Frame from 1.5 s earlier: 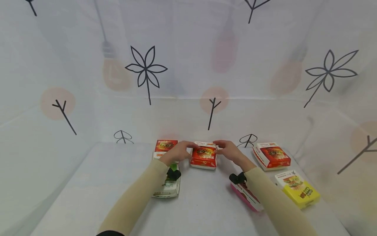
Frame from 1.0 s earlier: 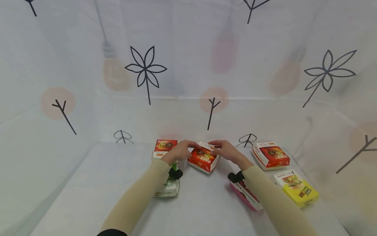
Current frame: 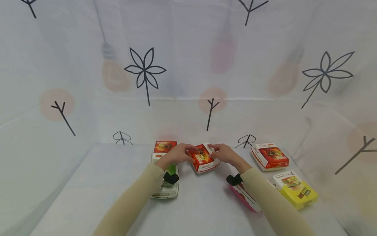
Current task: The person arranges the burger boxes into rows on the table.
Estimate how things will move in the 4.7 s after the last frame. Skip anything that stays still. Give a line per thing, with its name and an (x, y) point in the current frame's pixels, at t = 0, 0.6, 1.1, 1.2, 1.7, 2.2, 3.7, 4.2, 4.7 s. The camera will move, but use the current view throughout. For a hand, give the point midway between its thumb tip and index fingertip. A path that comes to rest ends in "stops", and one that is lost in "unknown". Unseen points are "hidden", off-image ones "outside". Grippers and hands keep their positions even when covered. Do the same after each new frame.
right hand: (214, 151) (214, 154) (218, 156) (218, 156) (218, 156) (217, 156) (219, 158) (236, 159) (258, 169)

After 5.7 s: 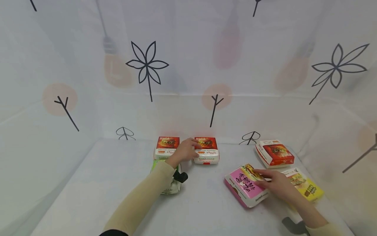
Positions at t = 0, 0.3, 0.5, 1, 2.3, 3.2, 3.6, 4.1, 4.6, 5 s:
pink burger box: (247, 186) (236, 184) (229, 183) (217, 183) stops
left hand: (206, 153) (206, 153) (206, 152) (207, 151) (212, 174) (212, 175) (210, 173) (210, 179) (212, 182) (211, 182)
right hand: (259, 178) (249, 177) (241, 176) (228, 174) (225, 174) (226, 173) (225, 174) (225, 174) (226, 176) (226, 177)

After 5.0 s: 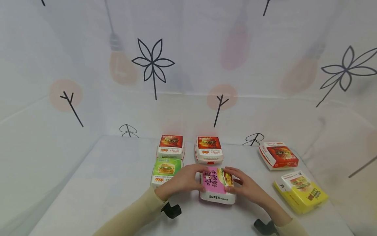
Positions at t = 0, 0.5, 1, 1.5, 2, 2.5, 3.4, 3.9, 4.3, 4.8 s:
pink burger box: (217, 185) (215, 183) (215, 183) (214, 183) (214, 182) (213, 182) stops
left hand: (214, 182) (209, 177) (209, 176) (212, 179) (215, 182) (215, 182) (216, 186) stops
right hand: (229, 178) (231, 182) (229, 184) (230, 183) (231, 183) (229, 186) (224, 188) (227, 189) (229, 189) (239, 180)

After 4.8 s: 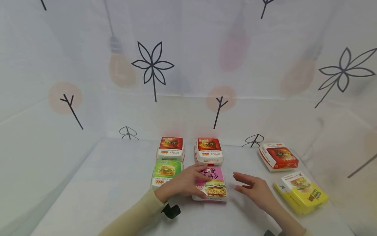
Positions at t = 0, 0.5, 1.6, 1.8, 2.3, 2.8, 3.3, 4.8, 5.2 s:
red and white burger box: (279, 157) (279, 157) (278, 157) (276, 157) (268, 158) (254, 158) (249, 157) stops
left hand: (216, 190) (216, 190) (216, 189) (216, 190) (216, 190) (216, 190) (219, 183) (249, 156) (245, 154)
right hand: (239, 181) (269, 158) (294, 152) (292, 153) (281, 154) (267, 154) (262, 153) stops

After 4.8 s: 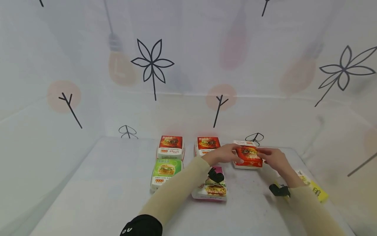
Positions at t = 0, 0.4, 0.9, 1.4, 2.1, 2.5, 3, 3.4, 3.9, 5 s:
right hand: (263, 153) (263, 151) (260, 153) (261, 155) (264, 156) (262, 156) (258, 157) stops

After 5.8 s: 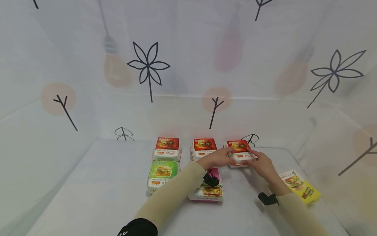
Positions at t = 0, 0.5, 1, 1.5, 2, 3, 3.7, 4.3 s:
yellow burger box: (297, 188) (297, 188) (297, 188) (297, 188) (290, 190) (264, 186) (257, 186) (255, 186)
left hand: (243, 158) (243, 158) (244, 158) (244, 158) (244, 158) (243, 158) (243, 156) (248, 172)
right hand: (251, 156) (262, 157) (288, 162) (303, 174) (302, 180) (273, 175) (265, 175) (263, 175)

